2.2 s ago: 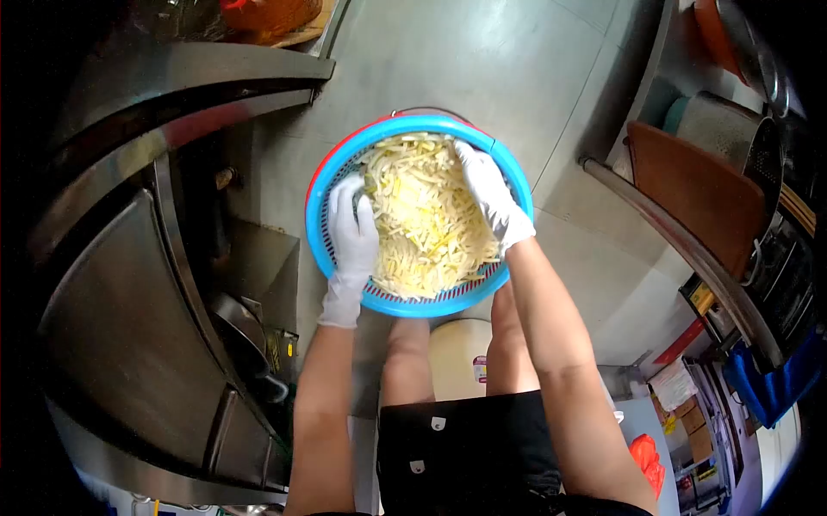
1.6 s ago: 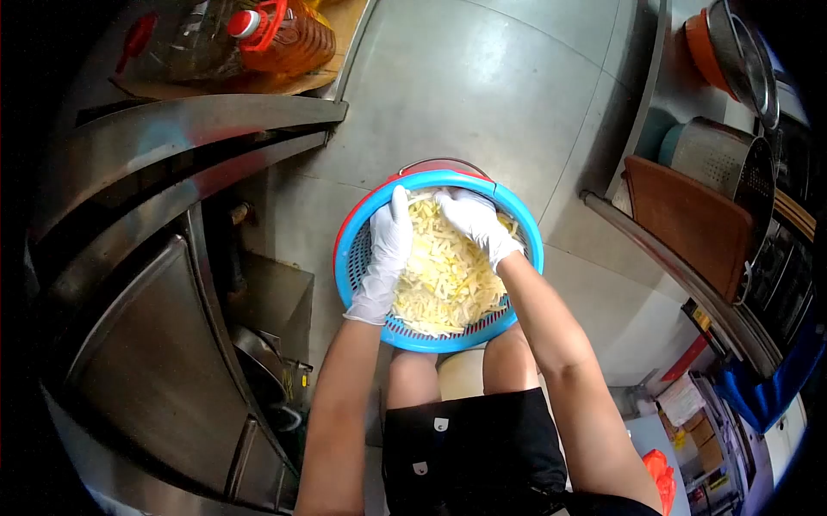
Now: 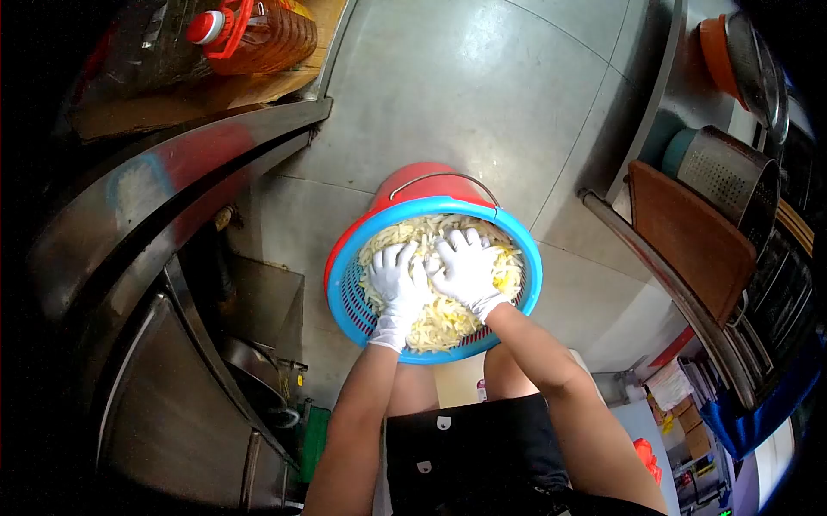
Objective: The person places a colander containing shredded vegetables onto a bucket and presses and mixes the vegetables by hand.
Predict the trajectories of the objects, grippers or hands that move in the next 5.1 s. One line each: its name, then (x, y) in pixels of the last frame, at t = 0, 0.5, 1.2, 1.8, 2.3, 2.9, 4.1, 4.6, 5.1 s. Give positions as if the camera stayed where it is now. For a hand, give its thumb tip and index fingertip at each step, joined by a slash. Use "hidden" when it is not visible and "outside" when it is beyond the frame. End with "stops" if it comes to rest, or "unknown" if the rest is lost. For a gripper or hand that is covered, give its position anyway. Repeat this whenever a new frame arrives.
left hand: (419, 258)/(414, 245) (414, 248)/(409, 239) (412, 245)/(406, 239) (408, 240)/(404, 240) (410, 241)/(402, 237) (410, 258)/(395, 238) (450, 304)/(423, 276) (420, 271)/(409, 256) (405, 256)/(400, 251)
right hand: (433, 261)/(439, 244) (430, 251)/(439, 242) (428, 248)/(439, 238) (426, 243)/(437, 232) (427, 239)/(436, 228) (425, 266)/(438, 234) (447, 303)/(449, 267) (435, 279)/(438, 253) (426, 267)/(432, 248)

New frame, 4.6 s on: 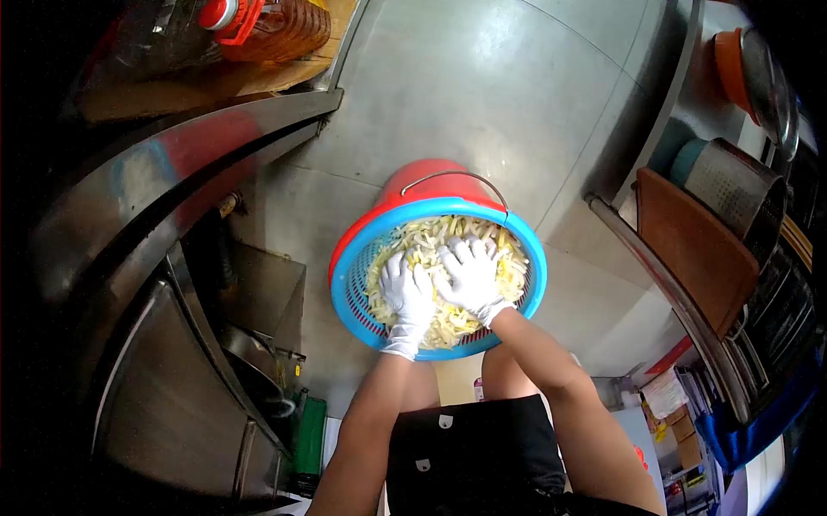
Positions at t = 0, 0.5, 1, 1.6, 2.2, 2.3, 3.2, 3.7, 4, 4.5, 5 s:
left hand: (422, 266)/(413, 250) (408, 250)/(404, 245) (406, 247)/(401, 241) (402, 237)/(397, 235) (399, 234)/(395, 235) stops
right hand: (437, 274)/(442, 249) (429, 262)/(436, 244) (427, 256)/(434, 241) (425, 249)/(434, 239) (423, 243)/(433, 232) (423, 243)/(434, 232) (422, 242)/(430, 225) stops

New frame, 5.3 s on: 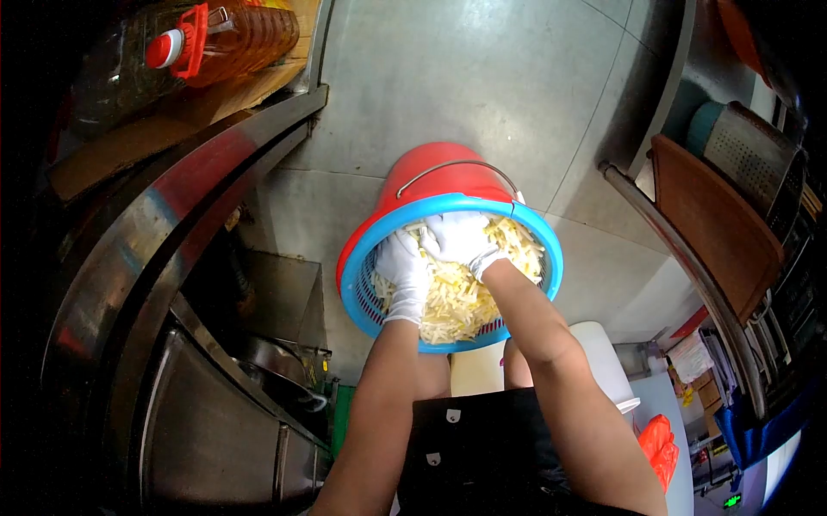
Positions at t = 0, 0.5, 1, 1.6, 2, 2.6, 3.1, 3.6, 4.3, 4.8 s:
blue plastic colander: (452, 273) (452, 273) (452, 273) (455, 270) (466, 282) stops
pile of pale shredded vegetables: (457, 277) (456, 275) (466, 286) (462, 276) (469, 283) stops
red bucket with wire handle: (446, 235) (446, 235) (446, 235) (444, 244) (456, 254) (461, 242) stops
left hand: (404, 222)/(396, 226) (403, 224)/(397, 228) (402, 250)/(386, 232) (383, 290)/(382, 276) (430, 313)/(427, 298) (458, 231)/(455, 213) (488, 294)/(474, 258) (473, 275)/(466, 258) (468, 262)/(457, 251) (465, 256)/(456, 246)
right hand: (424, 235)/(428, 213) (421, 235)/(427, 217) (456, 307)/(475, 268) (540, 266)/(522, 246) (513, 238)/(505, 224) (479, 208)/(483, 195) (476, 286)/(479, 251) (474, 282)/(478, 257) (471, 269)/(477, 256) (470, 262)/(478, 253)

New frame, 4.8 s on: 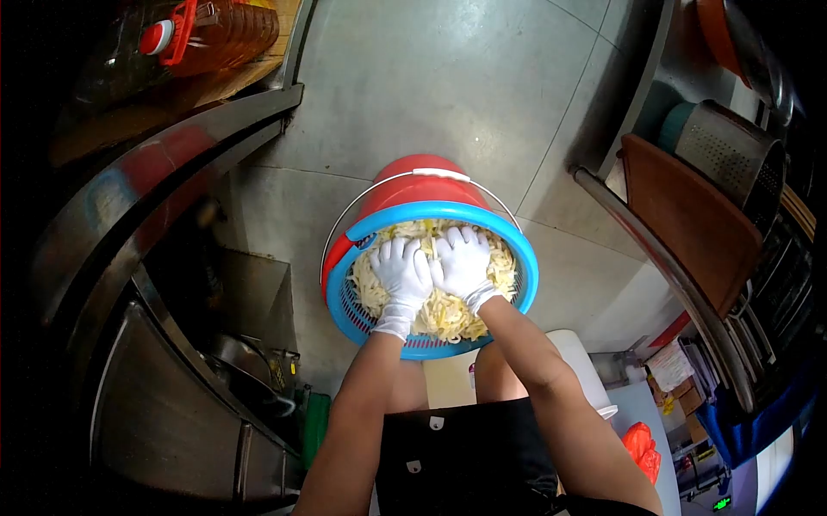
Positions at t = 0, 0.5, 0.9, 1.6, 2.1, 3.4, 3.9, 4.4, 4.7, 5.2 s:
pile of pale shredded vegetables: (435, 279) (434, 278) (435, 279) (435, 280) (433, 278) (427, 297) (430, 283) stops
left hand: (427, 253)/(418, 244) (426, 248)/(416, 242) (428, 246)/(416, 241) (423, 240)/(414, 235) (418, 239)/(413, 234) (440, 302)/(415, 266) (427, 278)/(421, 264) (422, 260)/(412, 256) (417, 255)/(413, 252) (419, 249)/(407, 246)
right hand: (431, 260)/(440, 251) (431, 255)/(438, 245) (431, 253)/(437, 244) (430, 249)/(438, 240) (429, 246)/(437, 235) (427, 288)/(428, 256) (431, 281)/(437, 264) (426, 265)/(435, 255) (425, 261)/(434, 251) (423, 251)/(433, 247)

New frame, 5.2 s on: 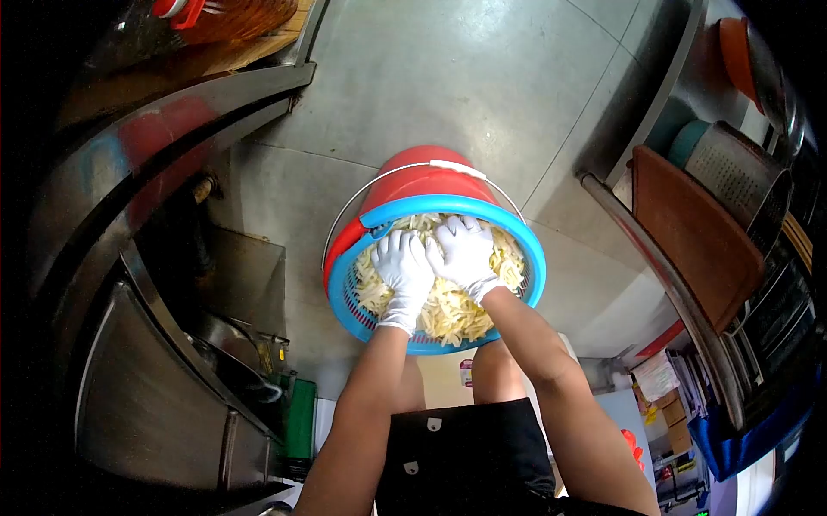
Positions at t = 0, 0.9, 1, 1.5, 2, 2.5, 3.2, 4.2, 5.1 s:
pile of pale shredded vegetables: (441, 276) (441, 279) (440, 279) (441, 280) (442, 280) (441, 281) (438, 278) (442, 273) (458, 272)
left hand: (426, 240)/(414, 236) (424, 228)/(411, 232) (424, 227)/(411, 230) (422, 226)/(410, 218) (422, 225)/(407, 216) (423, 222)/(409, 214) (413, 217)/(403, 219) (371, 271)/(372, 258) (426, 219)/(422, 195)
right hand: (432, 242)/(442, 239) (426, 234)/(439, 231) (426, 232)/(439, 229) (427, 228)/(437, 220) (427, 226)/(436, 217) (423, 221)/(434, 212) (424, 224)/(434, 223) (516, 277)/(496, 261) (522, 224)/(506, 216)

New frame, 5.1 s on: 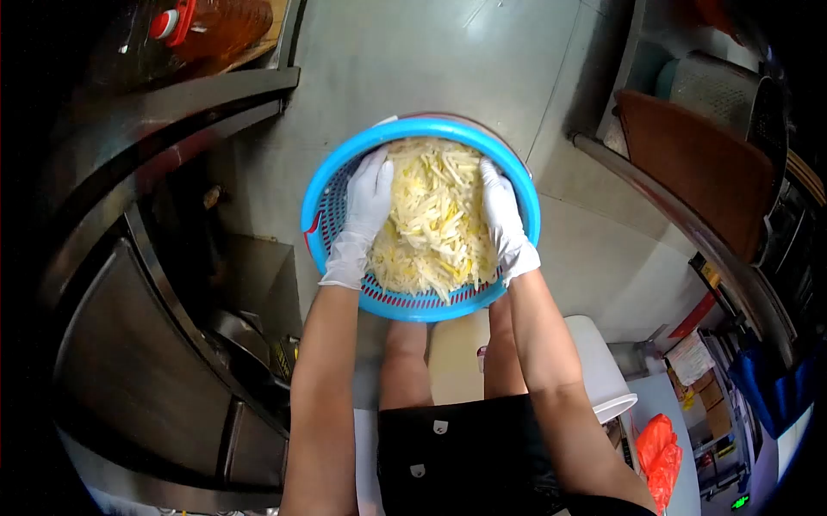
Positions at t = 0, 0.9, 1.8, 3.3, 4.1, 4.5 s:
pile of pale shredded vegetables: (430, 217) (419, 211) (420, 213) (417, 222) (418, 229) (412, 227)
left hand: (387, 164)/(385, 146) (427, 212)/(408, 177) (405, 196)/(397, 186) (396, 170)/(378, 156) (385, 175)/(390, 172) (423, 235)/(404, 206)
right hand: (486, 157)/(477, 160) (424, 215)/(430, 174) (421, 207)/(427, 183) (411, 188)/(424, 165) (392, 178)/(410, 170) (421, 237)/(428, 201)

